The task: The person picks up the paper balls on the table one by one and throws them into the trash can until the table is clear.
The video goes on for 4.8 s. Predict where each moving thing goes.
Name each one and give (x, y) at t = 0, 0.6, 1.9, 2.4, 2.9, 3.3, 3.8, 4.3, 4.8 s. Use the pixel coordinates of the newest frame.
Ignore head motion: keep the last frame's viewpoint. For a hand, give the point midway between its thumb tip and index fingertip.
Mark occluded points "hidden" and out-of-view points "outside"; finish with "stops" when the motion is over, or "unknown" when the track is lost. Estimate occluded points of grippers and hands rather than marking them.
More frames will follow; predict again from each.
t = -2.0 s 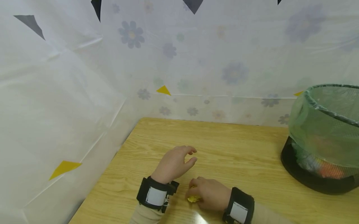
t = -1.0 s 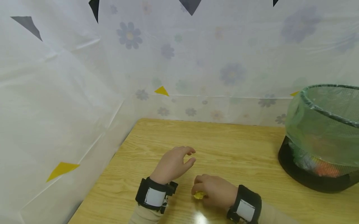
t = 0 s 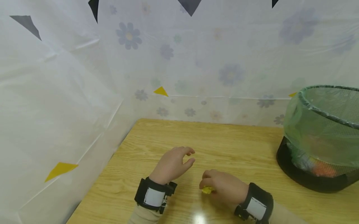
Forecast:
yellow crumpled paper ball: (208, 189) (216, 185) (222, 181) (227, 178) (230, 175) (234, 171) (239, 167) (250, 158) (264, 149)
right hand: (206, 193) (215, 189) (221, 185) (226, 181) (229, 177) (232, 174) (236, 170) (246, 162) (259, 153)

